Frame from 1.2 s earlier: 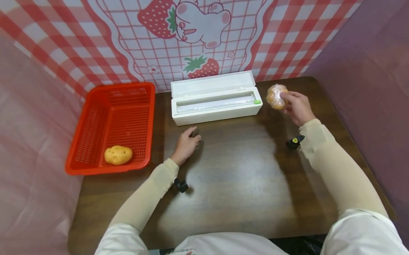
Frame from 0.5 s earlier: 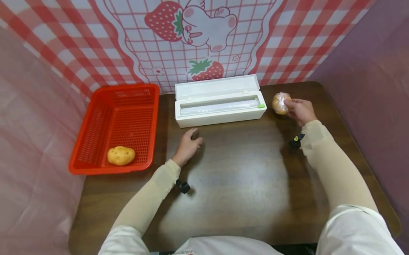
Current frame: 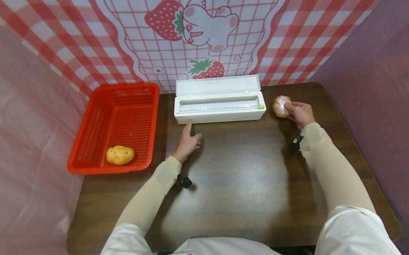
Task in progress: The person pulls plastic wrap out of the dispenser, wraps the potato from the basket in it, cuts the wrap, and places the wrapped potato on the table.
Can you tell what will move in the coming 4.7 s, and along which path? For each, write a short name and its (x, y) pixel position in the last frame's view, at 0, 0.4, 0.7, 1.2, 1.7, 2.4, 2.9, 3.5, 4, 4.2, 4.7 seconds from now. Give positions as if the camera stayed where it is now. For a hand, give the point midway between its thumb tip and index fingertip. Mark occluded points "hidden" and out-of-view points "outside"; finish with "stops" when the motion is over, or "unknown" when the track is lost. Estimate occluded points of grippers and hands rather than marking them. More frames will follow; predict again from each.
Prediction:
clear plastic wrap sheet: hidden hidden hidden hidden hidden (218, 107) (218, 106) (218, 101) (219, 99) stops
left hand: (200, 126) (201, 127) (201, 129) (201, 130) (195, 115) (186, 106) (185, 106) (185, 98) (185, 95) stops
right hand: (290, 103) (291, 103) (293, 98) (265, 105) (261, 107) (260, 106) (261, 101) (261, 98) (262, 95) (262, 94) (263, 91)

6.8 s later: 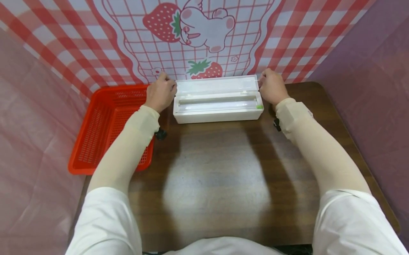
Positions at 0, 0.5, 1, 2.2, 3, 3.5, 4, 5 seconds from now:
clear plastic wrap sheet: (218, 93) (218, 91) (218, 92) (217, 90) (217, 88) (218, 87) (217, 85) (217, 81)
left hand: (181, 85) (181, 85) (182, 87) (179, 82) (178, 78) (177, 75) (176, 70) (173, 62)
right hand: (265, 81) (263, 79) (261, 82) (262, 76) (263, 72) (265, 68) (265, 64) (269, 55)

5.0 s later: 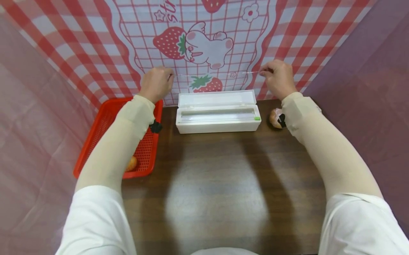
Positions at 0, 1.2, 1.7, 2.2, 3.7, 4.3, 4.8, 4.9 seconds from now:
clear plastic wrap sheet: (217, 94) (217, 89) (218, 87) (217, 84) (218, 74) (219, 89) (222, 138) (223, 147)
left hand: (178, 76) (176, 68) (174, 63) (173, 57) (166, 40) (162, 69) (168, 154) (171, 171)
right hand: (264, 72) (267, 63) (268, 58) (271, 51) (277, 31) (290, 61) (287, 151) (284, 165)

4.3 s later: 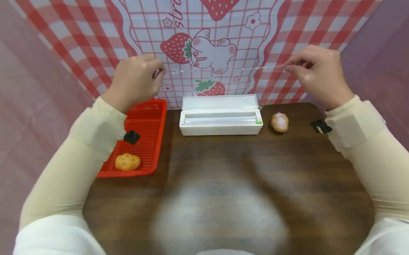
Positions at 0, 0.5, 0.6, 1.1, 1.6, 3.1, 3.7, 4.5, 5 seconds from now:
clear plastic wrap sheet: (222, 92) (224, 139) (225, 148) (224, 164) stops
left hand: (169, 71) (172, 152) (175, 169) (188, 197) (188, 197) (183, 203) (161, 179) (139, 157) (140, 161)
right hand: (290, 67) (288, 152) (285, 165) (265, 193) (263, 197) (266, 205) (268, 196) (265, 198) (265, 199)

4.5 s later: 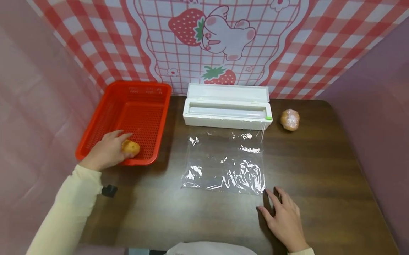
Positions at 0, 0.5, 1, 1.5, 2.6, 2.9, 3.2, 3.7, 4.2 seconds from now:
yellow potato: (130, 148) (131, 148) (131, 144) (131, 121) (173, 123) (180, 126) (187, 132) (198, 141) (210, 153)
left hand: (138, 146) (139, 149) (137, 145) (136, 123) (176, 125) (183, 129) (191, 136) (202, 145) (213, 156)

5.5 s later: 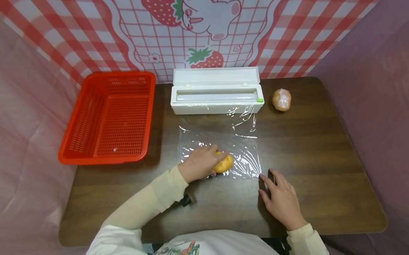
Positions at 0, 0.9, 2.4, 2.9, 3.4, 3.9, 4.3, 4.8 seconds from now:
yellow potato: (222, 162) (223, 163) (223, 162) (224, 162) (223, 163) (221, 162) (219, 158) (216, 153)
clear plastic wrap sheet: (219, 144) (218, 145) (218, 142) (218, 141) (217, 141) (218, 138) (216, 134) (217, 131)
left hand: (226, 164) (227, 164) (228, 166) (226, 161) (227, 160) (225, 159) (223, 160) (220, 152)
right hand: (264, 183) (239, 180) (236, 170) (236, 170) (230, 166) (226, 163) (226, 160) (225, 152)

